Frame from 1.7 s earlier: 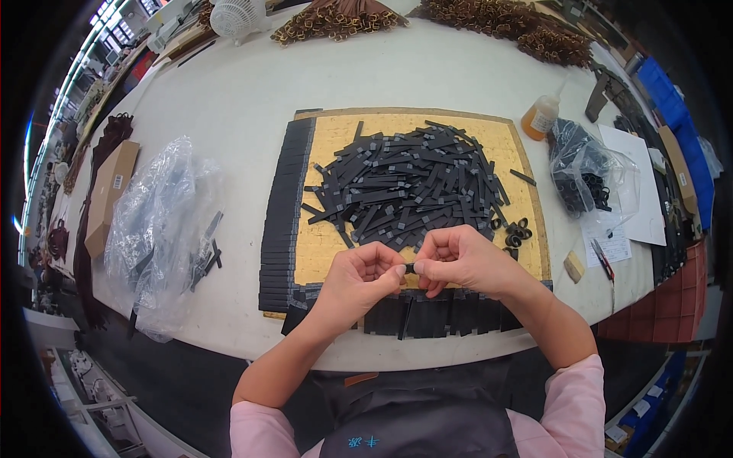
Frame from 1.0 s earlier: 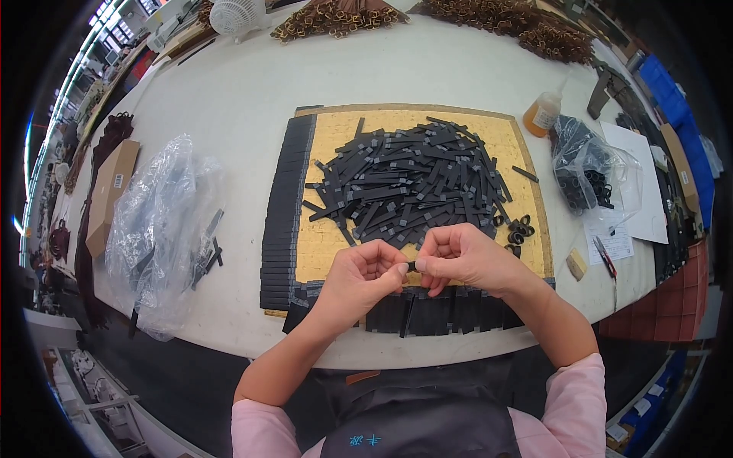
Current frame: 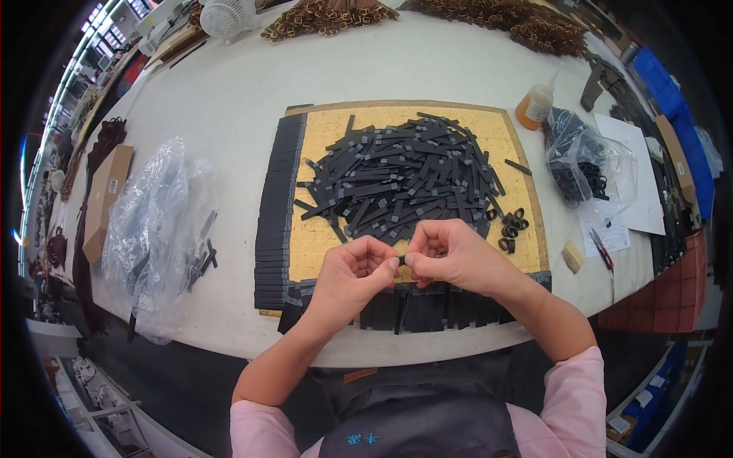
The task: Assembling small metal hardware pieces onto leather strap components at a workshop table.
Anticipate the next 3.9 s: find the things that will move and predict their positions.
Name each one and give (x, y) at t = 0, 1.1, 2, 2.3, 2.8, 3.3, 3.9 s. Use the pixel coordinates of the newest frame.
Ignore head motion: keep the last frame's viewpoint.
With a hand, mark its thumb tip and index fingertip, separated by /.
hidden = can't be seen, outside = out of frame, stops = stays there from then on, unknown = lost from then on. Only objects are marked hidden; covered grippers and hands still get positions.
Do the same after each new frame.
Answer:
black leather loop: (402, 260) (421, 280) (422, 281) (420, 283) (415, 280) stops
left hand: (398, 262)/(398, 260) (406, 288)/(411, 276) unknown
right hand: (406, 262)/(414, 264) (431, 287)/(430, 272) (429, 289)/(430, 278) (428, 289)/(429, 279) (419, 289)/(427, 277) (419, 284)/(428, 279) (410, 274)/(414, 280)

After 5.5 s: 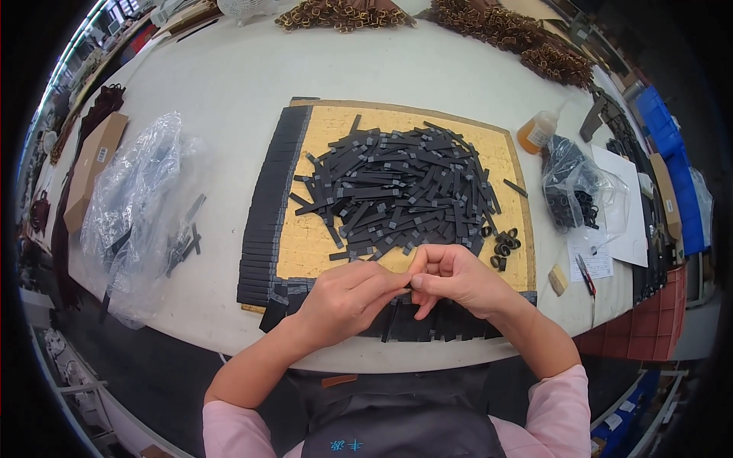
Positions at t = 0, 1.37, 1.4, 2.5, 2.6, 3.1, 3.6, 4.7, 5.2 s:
black leather loop: (410, 285) (398, 260) (396, 260) (394, 257) (392, 256) (394, 257) (405, 262) (418, 270) (439, 280)
left hand: (395, 290)/(403, 277) (387, 271)/(390, 261) (387, 271)/(390, 261) (388, 265)/(388, 264) (388, 266)/(388, 267) (385, 263)/(385, 260) (400, 271)/(397, 265) (417, 274)/(413, 270) (436, 292)/(441, 262)
right hand: (410, 280)/(411, 283) (404, 266)/(410, 260) (402, 266)/(409, 261) (400, 265)/(407, 261) (396, 262)/(405, 260) (400, 263)/(401, 255) (411, 279)/(417, 266) (425, 281)/(429, 270) (452, 270)/(437, 276)

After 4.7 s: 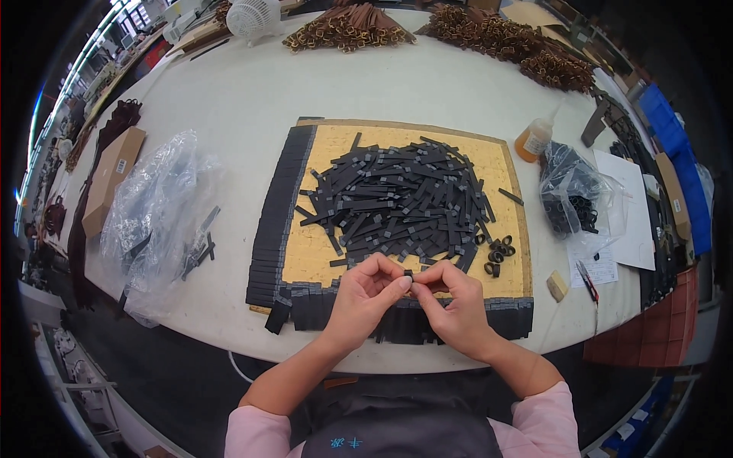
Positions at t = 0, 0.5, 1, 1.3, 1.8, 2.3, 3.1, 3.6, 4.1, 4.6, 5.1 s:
black leather loop: (409, 276) (425, 284) (420, 289) (411, 300) hidden hidden hidden hidden hidden hidden hidden
bunch of black leather loops: (498, 252) (498, 252) (498, 252) (498, 252) (498, 252) (495, 255) (499, 250) (516, 239) hidden hidden hidden
left hand: (407, 280)/(405, 276) (424, 296)/(425, 266) (415, 298)/(415, 279) (408, 307)/(416, 289) (423, 296)/(435, 273) (393, 270)/(396, 261) (270, 228)/(272, 222) (221, 307)/(212, 293) (225, 303)/(222, 292) (237, 302)/(233, 290) (287, 333)/(269, 318)
right hand: (416, 287)/(420, 277) (437, 275)/(424, 281) (426, 292)/(416, 289) (418, 300)/(412, 302) (466, 271)/(471, 271) (486, 243)/(504, 225) (487, 243)/(497, 244) (501, 229)/(512, 236) (597, 176)/(590, 188) (431, 272)/(432, 265) (372, 269)/(353, 267)

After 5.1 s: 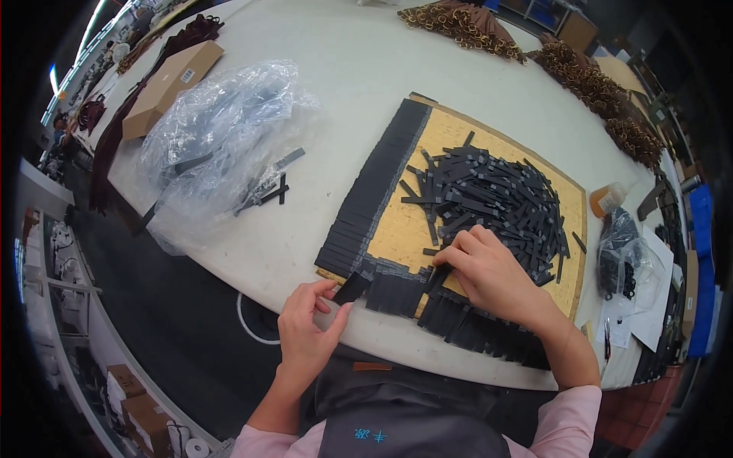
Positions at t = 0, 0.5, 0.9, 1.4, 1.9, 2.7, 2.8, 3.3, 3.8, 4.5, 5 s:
batch of black leather strips: hidden hidden (341, 252) (341, 252) (348, 248) (318, 234) (320, 241) (296, 242) (295, 239) (347, 234) (359, 248)
black leather strip: hidden hidden hidden hidden hidden hidden hidden (338, 256) (342, 252) (413, 235) (469, 255)
left hand: (346, 308)/(333, 287) (344, 292)/(342, 281) (324, 248)/(322, 241) (350, 227)/(331, 235) (344, 228)/(329, 239) (300, 206)/(297, 233) (302, 210)/(298, 237) (277, 213)/(289, 240) (274, 213)/(286, 239) (331, 202)/(322, 225) (341, 220)/(328, 224)
right hand: (461, 269)/(445, 261) (434, 281)/(432, 275) (373, 279)/(366, 267) (372, 272)/(366, 248) (371, 275)/(365, 238) (373, 254)/(357, 237) (366, 253)/(353, 240) (348, 261)/(347, 246) (346, 258)/(355, 247) (425, 241)/(433, 242) (509, 259)/(514, 257)

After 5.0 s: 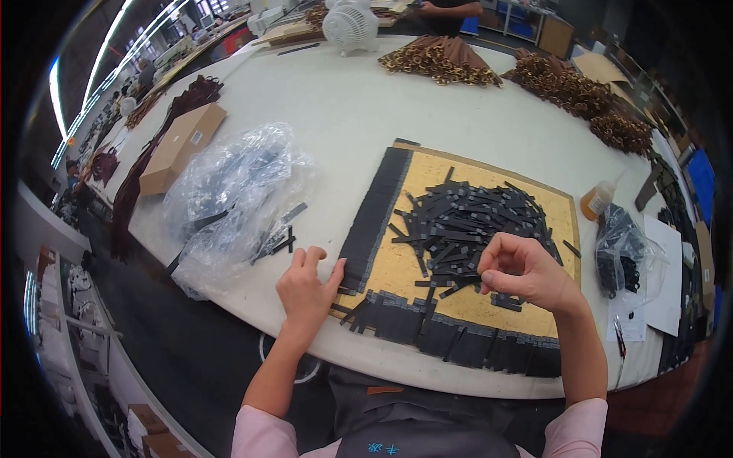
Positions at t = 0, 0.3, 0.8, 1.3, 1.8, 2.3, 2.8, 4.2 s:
black leather strip: (443, 277) (475, 283) (378, 257) (464, 414) (514, 295) (484, 302) (490, 340) (481, 312)
left hand: (338, 261)/(326, 265) (466, 307)/(471, 265) (376, 249)/(377, 242) (335, 263)/(333, 246) (481, 279)/(491, 277) (475, 292)/(472, 293) (490, 337)/(494, 333) (472, 313)/(472, 309)
right hand: (483, 275)/(488, 272) (493, 284)/(492, 277) (535, 309)/(532, 297) (480, 409)/(413, 432) (522, 316)/(525, 299) (500, 302)/(495, 305) (496, 326)/(474, 336) (499, 313)/(490, 304)

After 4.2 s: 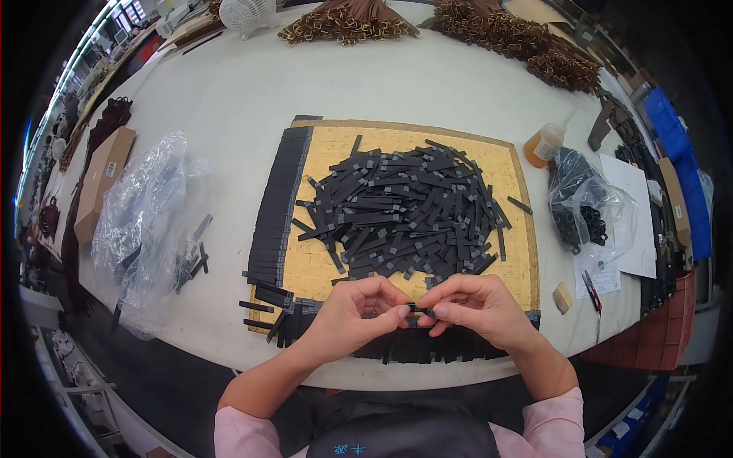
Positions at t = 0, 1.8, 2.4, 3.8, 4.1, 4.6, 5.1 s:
left hand: (404, 311)/(405, 304) (398, 308)/(394, 307) (398, 308)/(395, 308) (398, 327)/(403, 316) (400, 327)/(409, 317) (395, 323)/(406, 314) (397, 320)/(406, 311)
right hand: (437, 308)/(424, 297) (409, 305)/(414, 310) (409, 306)/(413, 310) (420, 328)/(424, 314) (426, 327)/(427, 316) (420, 331)/(426, 319) (418, 325)/(426, 319)

